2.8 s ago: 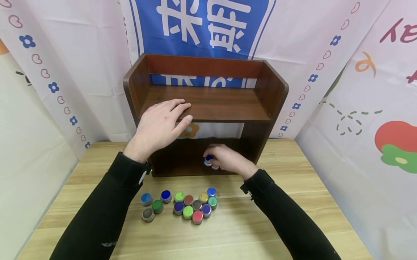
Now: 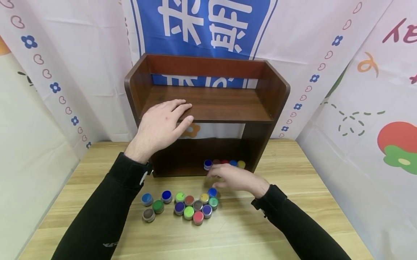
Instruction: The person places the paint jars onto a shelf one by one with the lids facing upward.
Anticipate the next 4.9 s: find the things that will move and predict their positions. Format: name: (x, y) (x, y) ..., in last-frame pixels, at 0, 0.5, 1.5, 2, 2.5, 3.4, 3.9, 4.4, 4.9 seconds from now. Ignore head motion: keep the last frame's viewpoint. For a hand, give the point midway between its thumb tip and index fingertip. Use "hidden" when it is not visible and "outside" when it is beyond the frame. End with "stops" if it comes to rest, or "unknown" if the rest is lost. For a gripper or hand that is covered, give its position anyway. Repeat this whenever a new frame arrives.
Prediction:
bright blue-lidded paint jar: (212, 193) (212, 192) (216, 190) (220, 188) (221, 188) (223, 175) (229, 160) (239, 141) (245, 122)
right hand: (204, 184) (203, 193) (208, 191) (212, 187) (212, 189) (215, 177) (221, 162) (231, 141) (238, 119)

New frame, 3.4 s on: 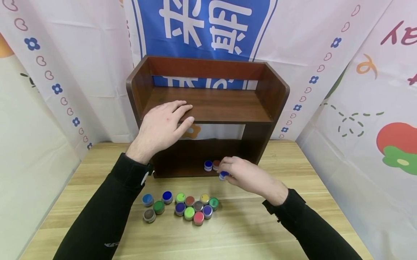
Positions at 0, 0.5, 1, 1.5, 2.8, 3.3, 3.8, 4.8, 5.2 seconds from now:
bright blue-lidded paint jar: (223, 176) (230, 161) (239, 141) (245, 123) (242, 183) (239, 184) (239, 188) (240, 185) (239, 188)
right hand: (215, 178) (222, 162) (231, 141) (238, 120) (234, 185) (230, 185) (230, 188) stops

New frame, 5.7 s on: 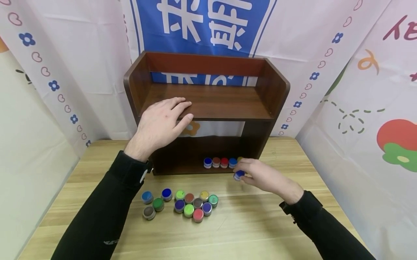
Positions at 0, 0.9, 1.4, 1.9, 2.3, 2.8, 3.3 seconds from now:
bright blue-lidded paint jar: (239, 175) (245, 134) (251, 108) (251, 103) (254, 104) (256, 102) (258, 101)
right hand: (231, 177) (239, 133) (243, 108) (245, 102) (247, 103) (238, 107) (227, 131)

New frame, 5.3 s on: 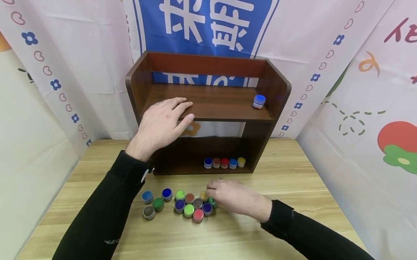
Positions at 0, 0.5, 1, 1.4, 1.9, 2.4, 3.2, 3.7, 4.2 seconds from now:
green-lidded paint jar: (212, 201) (214, 202) (216, 197) (217, 197) (217, 198) (219, 190) (220, 158) (226, 141) (232, 123)
right hand: (205, 197) (207, 201) (210, 197) (209, 196) (210, 198) (212, 189) (213, 158) (220, 140) (226, 123)

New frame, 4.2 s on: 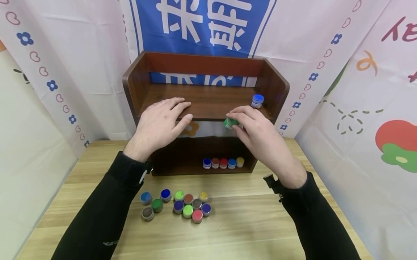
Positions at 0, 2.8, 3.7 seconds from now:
green-lidded paint jar: (231, 123) (245, 100) (247, 100)
right hand: (224, 123) (239, 97) (246, 94)

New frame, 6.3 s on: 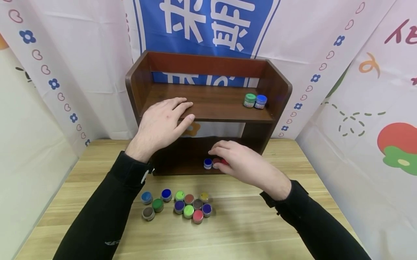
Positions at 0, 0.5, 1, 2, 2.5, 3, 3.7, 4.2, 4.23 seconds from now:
yellow-lidded paint jar: (205, 197) (205, 197) (205, 197) (204, 197) (208, 195) (213, 192) (214, 189) (215, 177) (215, 176)
right hand: (207, 161) (202, 175) (200, 187) (195, 199) (200, 196) (204, 193) (205, 190) (207, 177) (207, 176)

